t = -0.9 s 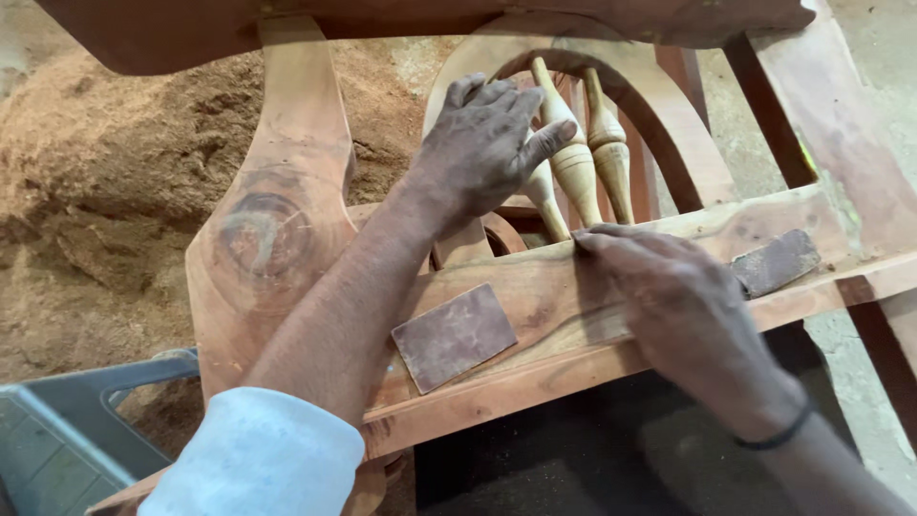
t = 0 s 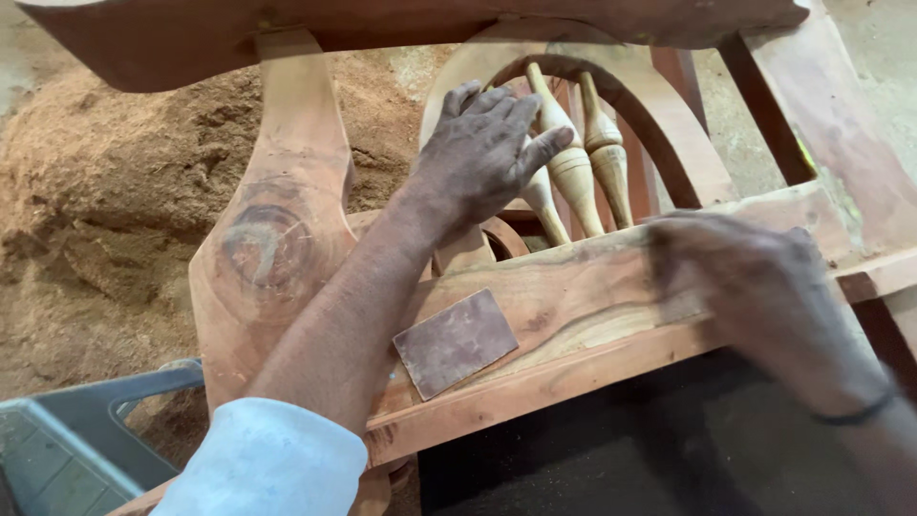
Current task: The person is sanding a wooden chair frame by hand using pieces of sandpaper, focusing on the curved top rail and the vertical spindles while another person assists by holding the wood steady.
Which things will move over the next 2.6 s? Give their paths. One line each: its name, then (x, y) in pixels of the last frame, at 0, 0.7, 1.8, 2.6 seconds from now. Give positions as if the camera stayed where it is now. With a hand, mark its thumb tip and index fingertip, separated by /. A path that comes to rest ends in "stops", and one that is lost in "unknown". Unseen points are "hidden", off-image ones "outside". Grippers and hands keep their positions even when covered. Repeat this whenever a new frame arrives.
small folded sandpaper piece: (671, 235) (617, 254) (674, 242) (592, 246)
left hand: (566, 138)/(534, 95) (570, 141)/(537, 100) (553, 142)/(568, 128) (549, 142)/(539, 110)
right hand: (688, 235)/(654, 245) (651, 263)/(616, 250) (668, 255)/(640, 233) (611, 265)/(579, 250)

